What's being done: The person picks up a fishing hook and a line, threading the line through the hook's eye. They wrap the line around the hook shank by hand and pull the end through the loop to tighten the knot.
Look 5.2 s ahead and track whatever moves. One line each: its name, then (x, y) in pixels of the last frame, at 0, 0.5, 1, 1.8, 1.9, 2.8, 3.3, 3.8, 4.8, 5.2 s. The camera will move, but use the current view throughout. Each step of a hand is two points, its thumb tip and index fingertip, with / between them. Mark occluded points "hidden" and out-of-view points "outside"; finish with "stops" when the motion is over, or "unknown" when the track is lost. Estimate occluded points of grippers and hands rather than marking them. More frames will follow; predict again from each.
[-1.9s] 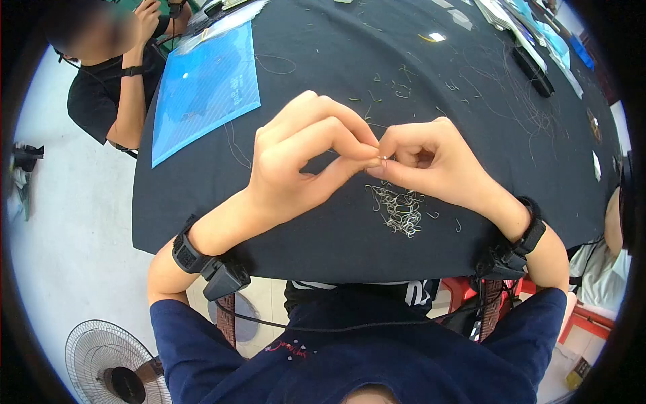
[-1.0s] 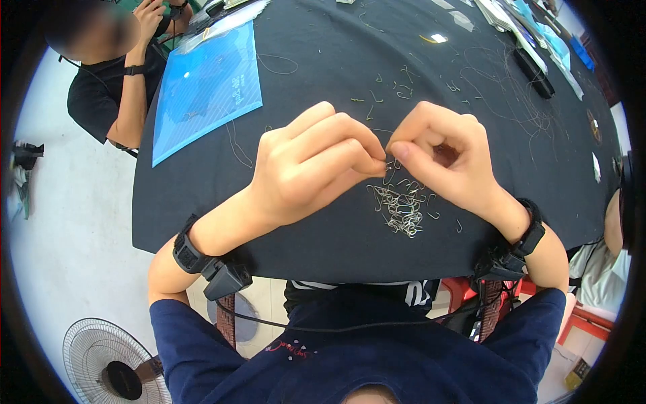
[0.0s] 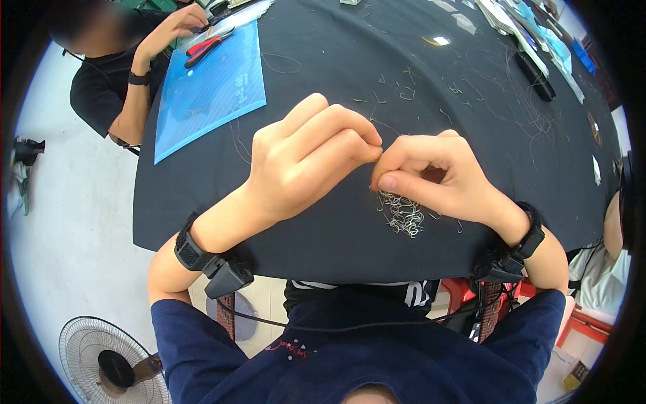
small metal fishing hook: (382, 153) (390, 165) (395, 191) (288, 55) (289, 56) (370, 139) (374, 142) (371, 270) (378, 148) (376, 152)
thin fishing line: (380, 160) (388, 153) (400, 183) (330, 83) (332, 85) (388, 75) (381, 96) (404, 171) (379, 150) (377, 149)
left hand: (358, 155)/(365, 148) (369, 165)/(365, 158) (377, 180)/(375, 177) (278, 56)/(290, 59) (280, 58)/(292, 62) (353, 137)/(350, 132) (358, 148)/(357, 139) (364, 264)/(361, 255) (359, 152)/(357, 147) (361, 153)/(357, 147)
right hand: (383, 184)/(381, 182) (396, 142)/(398, 144) (378, 177)/(382, 174) (396, 123)/(381, 113) (400, 123)/(383, 121) (427, 102)/(426, 78) (400, 122)/(411, 101) (433, 94)/(419, 84) (381, 167)/(384, 132) (382, 160)/(380, 144)

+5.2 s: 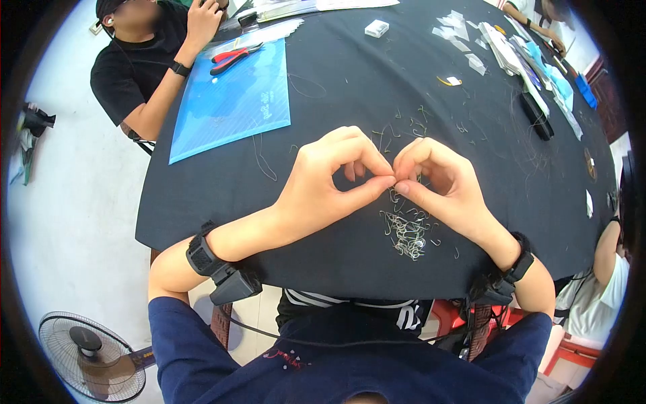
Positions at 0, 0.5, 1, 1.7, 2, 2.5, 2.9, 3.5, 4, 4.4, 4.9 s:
small metal fishing hook: (395, 181) (397, 182) (395, 171) (398, 172) (396, 167) (311, 74) (225, 54) (267, 71) (323, 99) (390, 210) (396, 210)
thin fishing line: (396, 179) (398, 180) (404, 173) (400, 170) (400, 164) (360, 119) (333, 106) (327, 99) (321, 189) (367, 222) (375, 225)
left hand: (381, 180)/(379, 175) (384, 184)/(383, 177) (380, 171)/(379, 165) (385, 173)/(385, 168) (385, 165)/(385, 161) (305, 75)/(306, 74) (222, 53)/(224, 55) (176, 62)/(177, 66) (313, 94)/(314, 95) (386, 204)/(384, 196) (391, 212)/(388, 196)
right hand: (399, 188)/(399, 174) (411, 186)/(400, 174) (420, 178)/(404, 158) (404, 179)/(404, 162) (408, 174)/(404, 159) (423, 161)/(415, 158) (425, 156)/(421, 152) (440, 149)/(437, 141) (440, 151)/(432, 133) (405, 201)/(409, 181) (436, 180)/(429, 179)

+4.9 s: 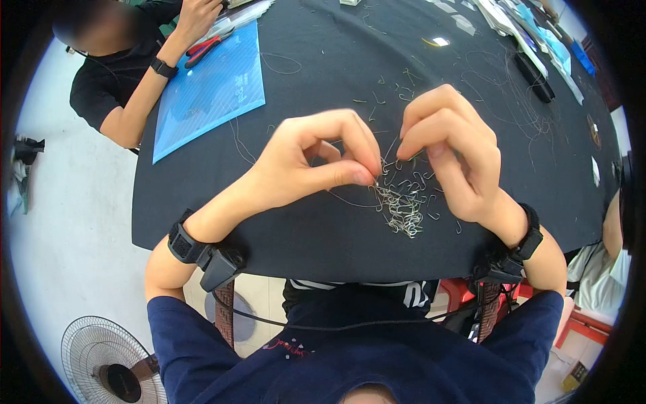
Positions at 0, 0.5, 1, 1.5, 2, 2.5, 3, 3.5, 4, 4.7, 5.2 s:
small metal fishing hook: (376, 185) (384, 182) (385, 185) (383, 168) (384, 173) (385, 174) (385, 182) (379, 161) stops
thin fishing line: (353, 204) (360, 205) (361, 205) (359, 205) (361, 206) (364, 207) (368, 207) (353, 204) stops
left hand: (371, 188)/(367, 170) (373, 194)/(365, 178) (369, 191)/(375, 181) (370, 180)/(368, 156) (365, 170)/(358, 163) (366, 176)/(360, 166) (366, 180)/(362, 174) (374, 162)/(359, 166) (373, 164)/(357, 171) (373, 158)/(365, 165) (359, 164)/(368, 145)
right hand: (422, 147)/(413, 146) (386, 186)/(387, 180) (389, 183)/(391, 181) (401, 173)/(399, 163) (395, 179)/(394, 167) (392, 182)/(394, 175) (391, 185)/(392, 179) (390, 177)/(395, 155) (385, 174)/(386, 159) (388, 166)/(383, 157) (388, 165)/(384, 147)

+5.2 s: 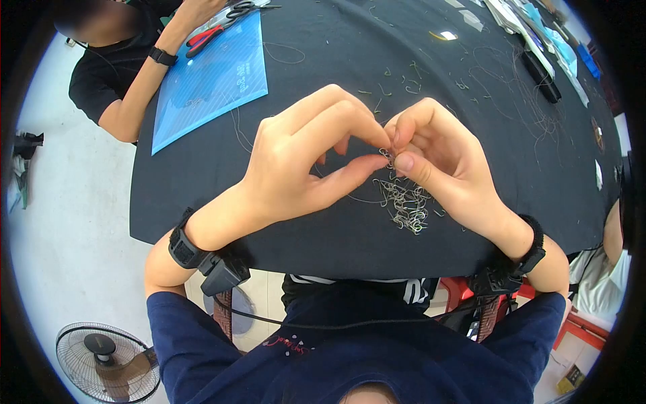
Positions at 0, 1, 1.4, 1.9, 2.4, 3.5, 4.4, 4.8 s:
left hand: (369, 157)/(379, 137) (376, 160)/(373, 151) (372, 162)/(369, 152) (375, 158)/(368, 150) (377, 155)/(368, 150) (372, 158)/(364, 150) (374, 156)/(378, 145) (374, 164)/(377, 149)
right hand: (400, 159)/(396, 140) (401, 165)/(414, 149) (406, 161)/(419, 145) (408, 158)/(426, 136) (408, 160)/(427, 149) (407, 162)/(428, 162) (414, 157)/(444, 168) (409, 164)/(440, 173)

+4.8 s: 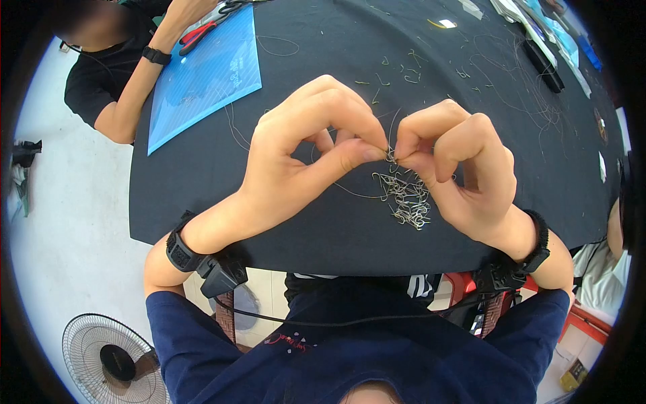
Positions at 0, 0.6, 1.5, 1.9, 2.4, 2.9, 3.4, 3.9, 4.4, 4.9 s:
small metal fishing hook: (391, 155) (387, 152) (391, 165) (387, 164) (388, 166) (390, 167) (395, 160) (403, 171) stops
thin fishing line: (357, 195) (357, 194) (369, 198) (332, 183) (339, 187) (342, 188) (331, 182) (386, 143) (354, 142) (356, 201)
left hand: (371, 156)/(373, 140) (361, 153)/(369, 139) (378, 173)/(367, 153) (367, 173)/(352, 170) (365, 173)/(353, 170) (368, 172)/(359, 172) (371, 170)/(372, 155) (353, 172)/(389, 164) (350, 172)/(389, 171) (377, 185)/(379, 159)
right hand: (408, 155)/(442, 165) (408, 160)/(432, 171) (409, 156)/(408, 151) (409, 162)/(405, 142) (403, 166)/(399, 153) (406, 168)/(402, 162) (413, 162)/(411, 147) (413, 173)/(410, 159) (404, 182)/(409, 176) (413, 182)/(439, 174)

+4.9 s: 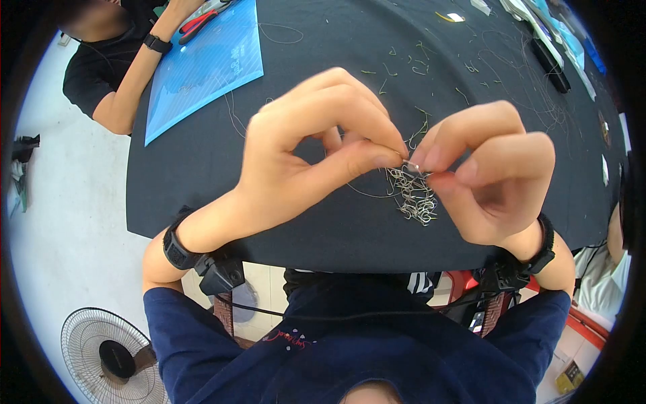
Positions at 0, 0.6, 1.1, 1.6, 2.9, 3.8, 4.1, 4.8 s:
small metal fishing hook: (415, 167) (416, 182) (416, 180) (415, 169) (400, 166) (406, 177) stops
thin fishing line: (365, 194) (373, 195) (386, 194) (409, 169) (392, 127) stops
left hand: (388, 177)/(391, 150) (398, 177)/(404, 166) (402, 179)/(402, 164) (388, 177)/(378, 167) (388, 175)/(349, 176) (390, 182)/(361, 182) stops
right hand: (426, 175)/(458, 168) (418, 189)/(449, 192) (418, 175)/(444, 185) (424, 169)/(448, 169) (409, 163)/(434, 154) (415, 166)/(428, 175) (413, 170)/(438, 167) (419, 164)/(424, 183)

